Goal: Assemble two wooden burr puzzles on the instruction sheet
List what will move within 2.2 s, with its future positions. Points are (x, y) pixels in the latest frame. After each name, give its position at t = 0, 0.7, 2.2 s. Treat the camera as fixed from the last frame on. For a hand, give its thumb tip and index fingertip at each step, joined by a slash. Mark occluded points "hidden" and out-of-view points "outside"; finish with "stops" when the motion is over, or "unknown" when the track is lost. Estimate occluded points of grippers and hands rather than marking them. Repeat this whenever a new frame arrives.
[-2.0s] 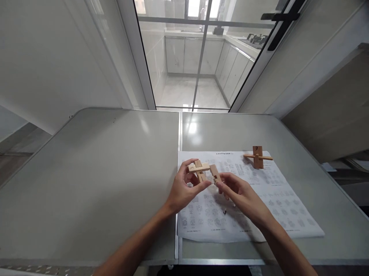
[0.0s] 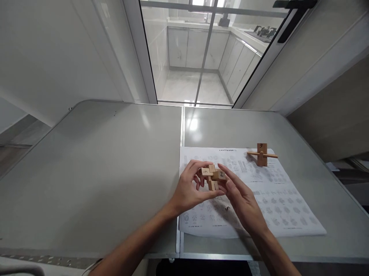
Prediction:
interlocking wooden burr puzzle: (211, 177) (217, 185) (273, 175)
left hand: (224, 196)/(214, 167) (227, 207)/(220, 174) (214, 180)/(214, 176)
right hand: (225, 180)/(218, 165) (226, 179)/(218, 171) (283, 177)/(277, 193)

